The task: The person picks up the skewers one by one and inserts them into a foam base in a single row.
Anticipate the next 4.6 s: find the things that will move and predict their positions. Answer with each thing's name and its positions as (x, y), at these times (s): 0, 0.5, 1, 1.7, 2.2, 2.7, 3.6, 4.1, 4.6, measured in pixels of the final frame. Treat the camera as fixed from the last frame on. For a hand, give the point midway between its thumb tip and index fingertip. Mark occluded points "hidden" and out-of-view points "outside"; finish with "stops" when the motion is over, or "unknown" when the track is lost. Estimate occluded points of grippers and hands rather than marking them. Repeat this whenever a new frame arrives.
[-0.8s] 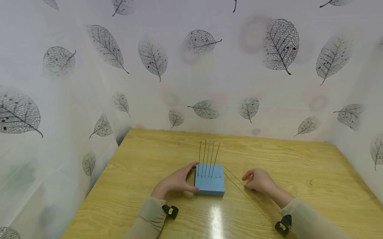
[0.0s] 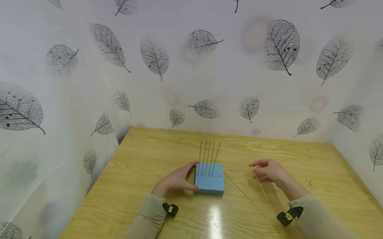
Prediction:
thin wooden skewer: (259, 183) (250, 151) (246, 145) (227, 153) (222, 156) (220, 158) stops
right hand: (252, 170) (248, 154) (243, 148) (225, 155) (221, 158) (219, 161) (220, 165) (235, 163) (243, 175)

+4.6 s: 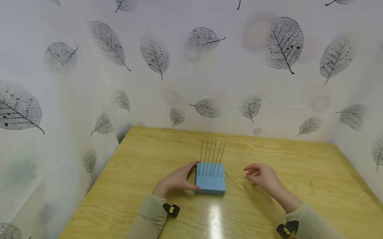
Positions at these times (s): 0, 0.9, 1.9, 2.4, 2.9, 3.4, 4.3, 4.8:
thin wooden skewer: (247, 195) (248, 195) (257, 185) (252, 151) (247, 150) (233, 157) (227, 158) (227, 159)
right hand: (245, 175) (242, 189) (247, 171) (247, 153) (241, 152) (229, 158) (224, 162) (224, 163)

